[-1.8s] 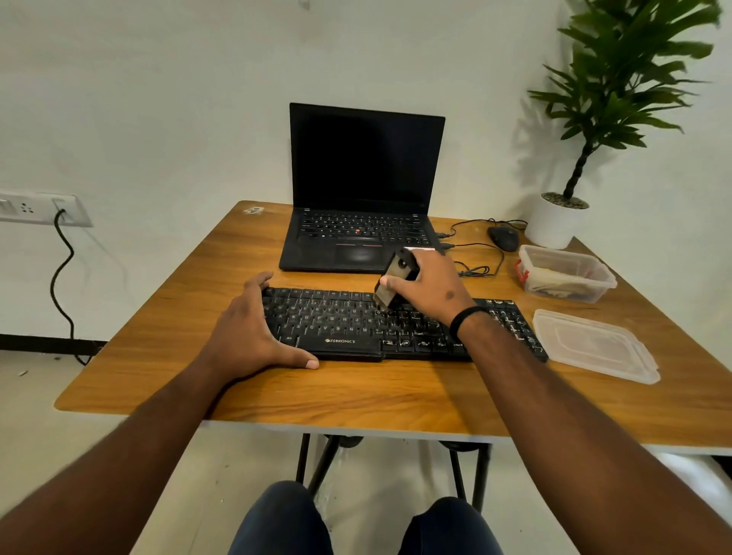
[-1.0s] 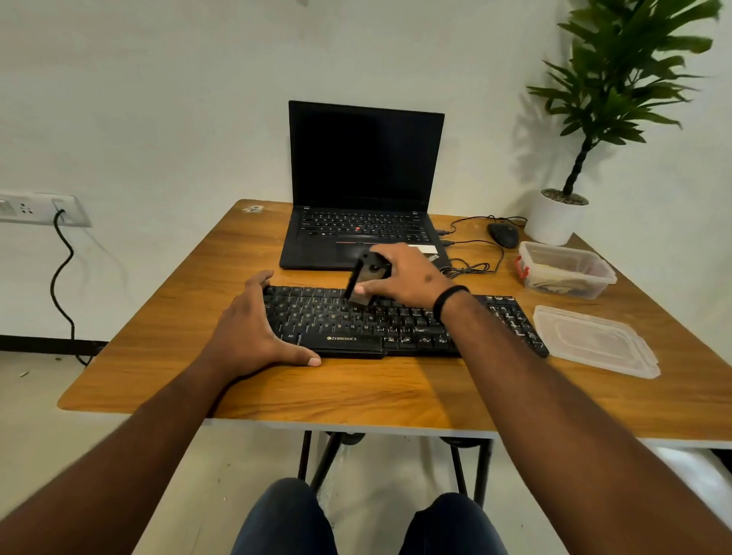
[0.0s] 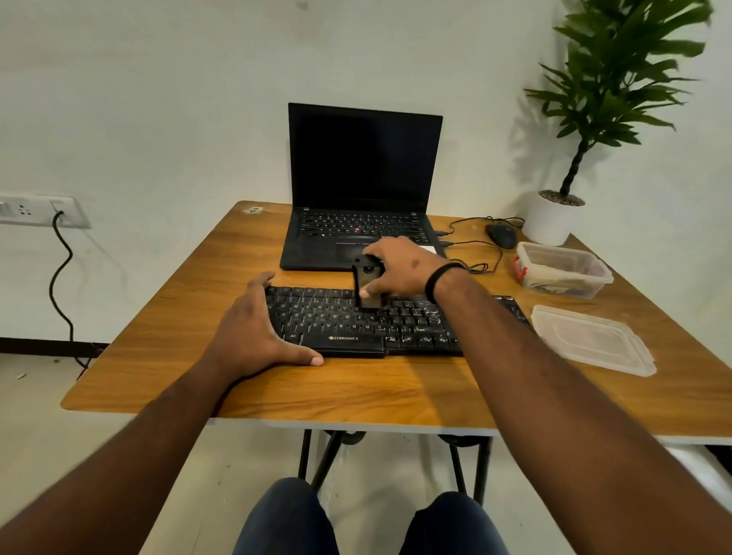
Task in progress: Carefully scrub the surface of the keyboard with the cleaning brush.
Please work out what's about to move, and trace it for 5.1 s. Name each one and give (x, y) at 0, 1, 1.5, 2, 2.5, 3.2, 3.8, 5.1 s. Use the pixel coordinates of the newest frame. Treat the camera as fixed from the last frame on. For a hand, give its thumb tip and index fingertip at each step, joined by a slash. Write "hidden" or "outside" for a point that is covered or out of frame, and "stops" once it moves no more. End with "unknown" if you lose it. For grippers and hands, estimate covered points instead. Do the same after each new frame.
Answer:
black and grey cleaning brush: (368, 283) (401, 281) (403, 286) (405, 286) (412, 280) (393, 296) (416, 293) (414, 297)
left hand: (324, 364)/(277, 271) (324, 364)/(277, 272) (324, 363)/(277, 273) (337, 364)/(316, 275) (360, 356)/(361, 288) (361, 360)/(359, 294) (360, 359)/(359, 289) (365, 359)/(363, 298)
right hand: (358, 291)/(363, 277) (390, 277)/(402, 274) (393, 280)/(406, 277) (392, 285)/(406, 282) (397, 276)/(412, 274) (381, 284)/(400, 289) (403, 282)/(420, 285) (406, 280)/(418, 296)

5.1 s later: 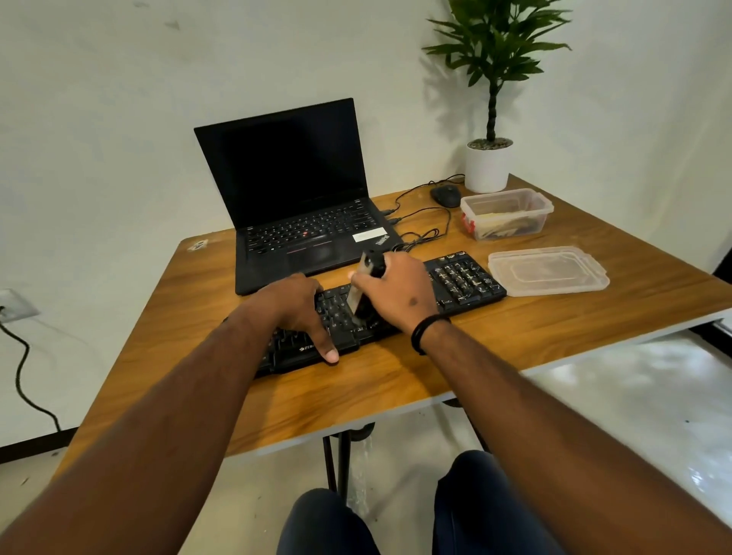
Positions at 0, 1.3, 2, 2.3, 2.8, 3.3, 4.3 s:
black and grey cleaning brush: (365, 285) (369, 266) (362, 285) (363, 300) (372, 304) (385, 296) (424, 294)
left hand: (336, 359)/(323, 300) (335, 359)/(325, 295) (334, 361)/(324, 289) (333, 358)/(324, 291) (333, 359)/(325, 293) (333, 358)/(323, 291) (370, 350)/(346, 281)
right hand: (353, 271)/(368, 283) (356, 251)/(369, 267) (348, 275)/(367, 284) (347, 293)/(369, 297) (356, 293)/(374, 299) (368, 287)/(384, 294) (417, 281)/(422, 292)

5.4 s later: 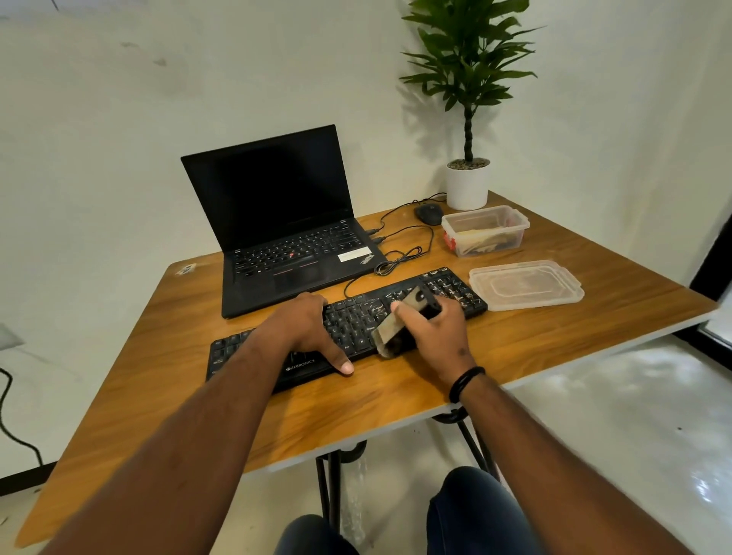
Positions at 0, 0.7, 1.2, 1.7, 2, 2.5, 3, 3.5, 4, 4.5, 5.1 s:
black and grey cleaning brush: (406, 320) (392, 297) (397, 289) (365, 294) (348, 308) (371, 281) (387, 286) (372, 284) (359, 282) (331, 297) (345, 296)
right hand: (399, 304)/(400, 313) (378, 289)/(390, 305) (382, 280)/(391, 290) (350, 287)/(361, 299) (335, 298)/(349, 307) (353, 275)/(365, 283) (371, 276)/(384, 279) (357, 281)/(369, 280) (344, 283)/(359, 276) (324, 306)/(327, 287) (344, 304)/(339, 288)

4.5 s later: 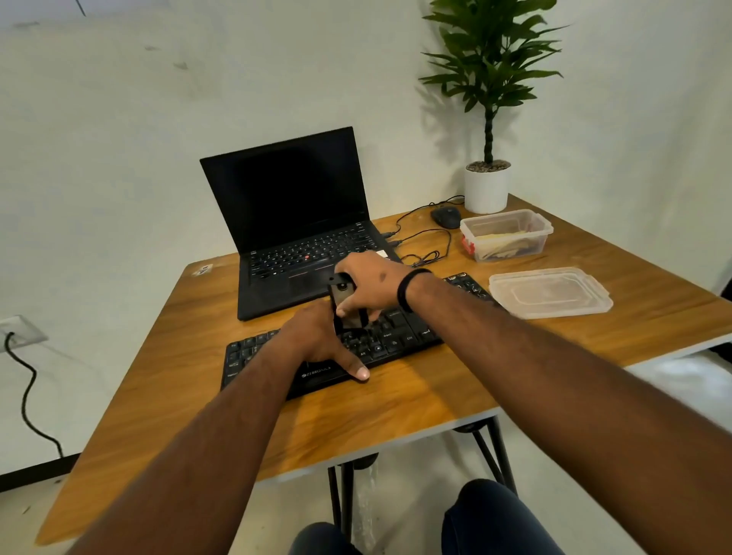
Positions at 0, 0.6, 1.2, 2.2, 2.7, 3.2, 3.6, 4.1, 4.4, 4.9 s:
black and grey cleaning brush: (348, 302) (361, 302) (378, 292) (374, 295) (363, 311) (362, 308) (389, 305) (464, 301) (482, 293) (426, 282)
left hand: (363, 373)/(342, 320) (370, 377)/(346, 316) (370, 376)/(343, 311) (366, 376)/(342, 310) (366, 376)/(339, 310) (366, 374)/(341, 309) (367, 375)/(341, 309) (378, 375)/(354, 317) (422, 357)/(390, 298) (407, 371)/(382, 313)
right hand: (340, 311)/(343, 292) (360, 310)/(355, 293) (374, 301)/(371, 287) (365, 301)/(370, 285) (355, 319)/(358, 302) (348, 302)/(362, 293) (372, 305)/(389, 297) (458, 290)/(466, 294) (465, 288)/(476, 289) (413, 275)/(421, 284)

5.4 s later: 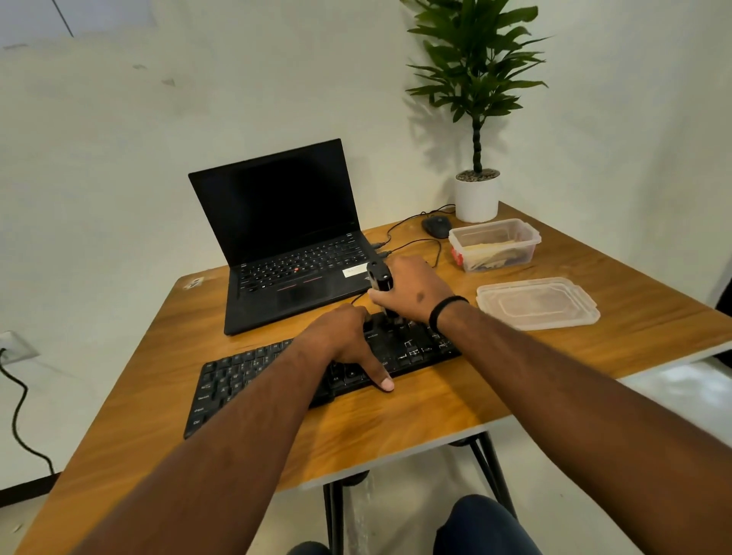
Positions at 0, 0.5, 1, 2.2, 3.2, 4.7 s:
black and grey cleaning brush: (383, 289) (397, 297) (402, 287) (399, 297) (386, 303) (393, 317)
right hand: (370, 290)/(385, 295) (384, 298)/(397, 301) (390, 286)/(403, 290) (393, 305)/(394, 288) (380, 311)/(383, 295) (375, 311)/(392, 308)

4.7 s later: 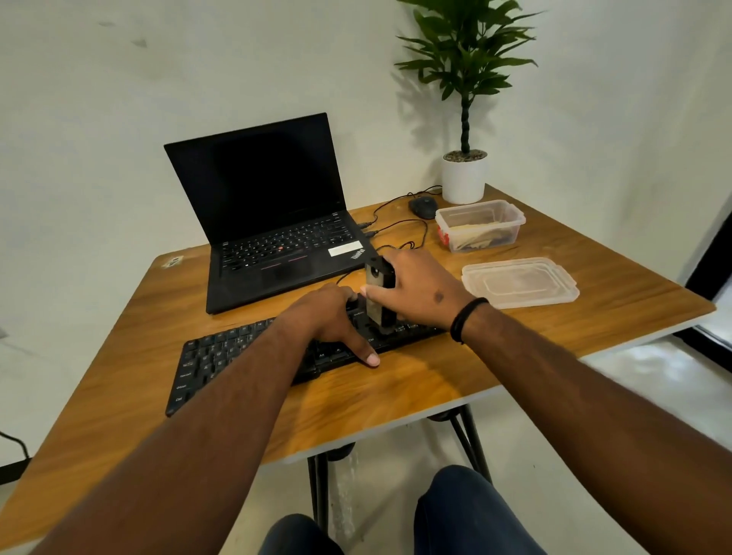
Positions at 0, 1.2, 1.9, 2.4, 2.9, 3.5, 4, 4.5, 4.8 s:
black and grey cleaning brush: (380, 294) (409, 289) (386, 298) (389, 296) (405, 297) (388, 306) (406, 289) (379, 285) (382, 267)
right hand: (362, 287)/(379, 285) (390, 285)/(406, 285) (368, 292)/(387, 292) (372, 288)/(388, 286) (386, 284)/(402, 290) (372, 290)/(387, 296) (390, 272)/(404, 277) (362, 276)/(376, 273) (366, 256)/(381, 259)

